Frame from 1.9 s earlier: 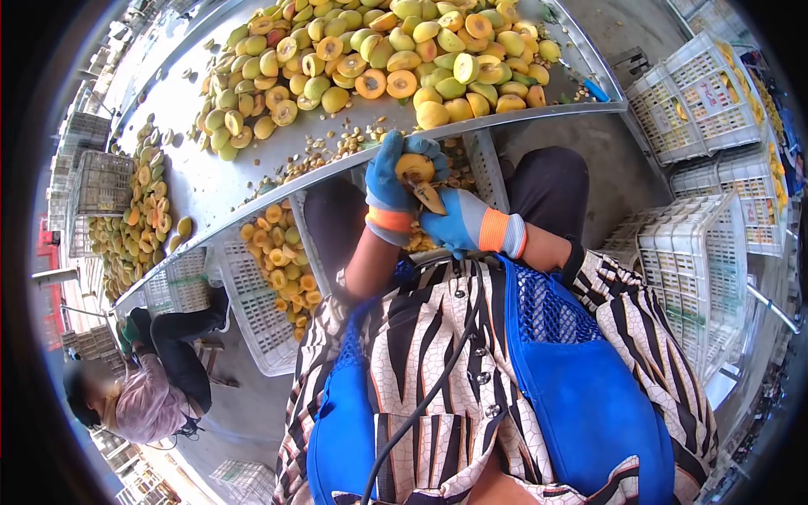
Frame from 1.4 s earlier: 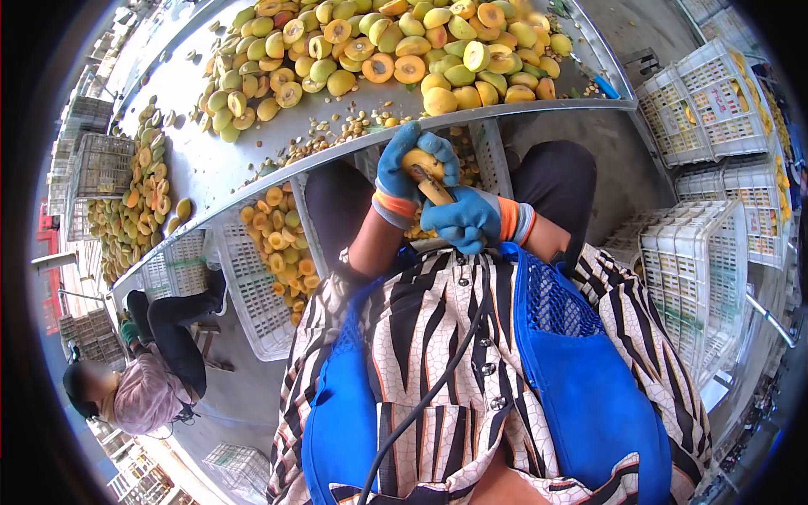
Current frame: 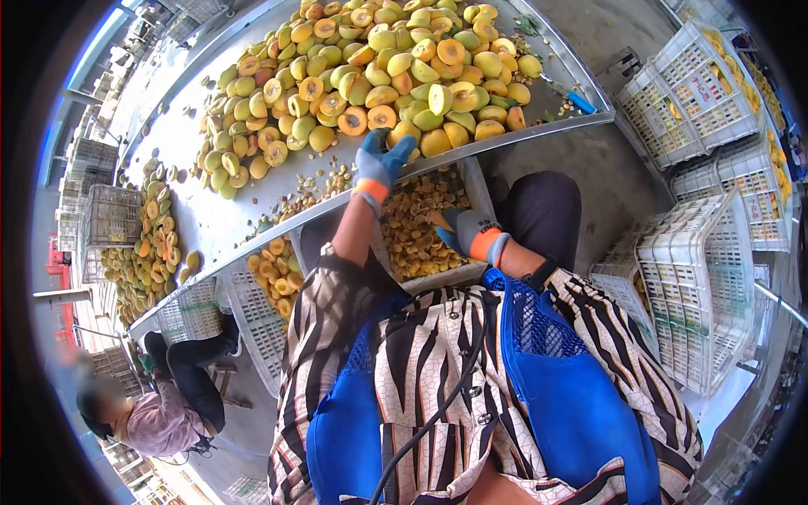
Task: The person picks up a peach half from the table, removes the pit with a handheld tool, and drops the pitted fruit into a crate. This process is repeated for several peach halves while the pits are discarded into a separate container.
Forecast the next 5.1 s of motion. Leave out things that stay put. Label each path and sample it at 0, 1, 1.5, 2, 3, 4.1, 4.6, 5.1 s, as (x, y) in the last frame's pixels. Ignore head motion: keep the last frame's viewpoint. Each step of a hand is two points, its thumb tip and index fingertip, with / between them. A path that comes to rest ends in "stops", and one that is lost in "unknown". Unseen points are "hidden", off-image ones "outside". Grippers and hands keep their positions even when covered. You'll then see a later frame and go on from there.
wooden-handled pitting tool: (441, 220) (407, 235) (406, 245) (402, 248) (427, 202) (398, 216) (395, 231) (402, 232)
yellow peach half: (405, 146) (381, 223) (389, 226) (390, 227) hidden hidden hidden hidden
yellow peach half: (321, 138) (321, 138) (321, 138) (321, 138) (321, 138) (357, 205) (371, 221) (376, 225)
left hand: (408, 143)/(390, 137) (359, 208)/(383, 191) (362, 198)/(391, 200) (370, 197)/(401, 209) (272, 195)/(263, 188) (350, 195)/(350, 181) (343, 205)/(365, 195) (349, 207)/(373, 197)
right hand: (448, 232)/(453, 224) (402, 250)/(411, 237) (397, 261)/(401, 259) (399, 276)/(407, 279) (418, 221)/(427, 227) (391, 234)/(401, 229) (385, 253)/(399, 250) (397, 252)/(407, 241)

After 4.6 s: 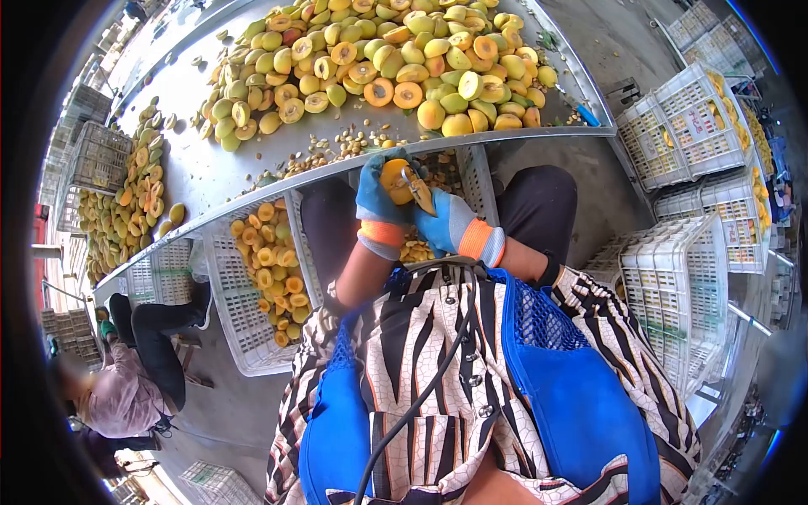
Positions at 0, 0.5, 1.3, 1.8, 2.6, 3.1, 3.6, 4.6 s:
wooden-handled pitting tool: (420, 193) (425, 197) (424, 204) (424, 205) (443, 183) (445, 188) (430, 168) (432, 205)
yellow peach half: (398, 181) (405, 183) (409, 187) (415, 184) hidden hidden hidden hidden
greenish-yellow peach half: (316, 102) (316, 102) (316, 102) (316, 102) (316, 102) (322, 101) (390, 142) (421, 184)
left hand: (373, 159)/(396, 153) (382, 160)/(408, 155) (396, 150)/(421, 165) (405, 147)/(420, 171) (272, 154)/(265, 147) (332, 109)/(307, 96) (394, 144)/(386, 125) (399, 146)/(430, 167)
right hand: (409, 212)/(420, 214) (418, 215)/(427, 207) (414, 220)/(421, 221) (418, 234)/(424, 239) (439, 197)/(446, 197) (440, 200)/(447, 195) (421, 181)/(432, 177) (425, 224)/(424, 222)

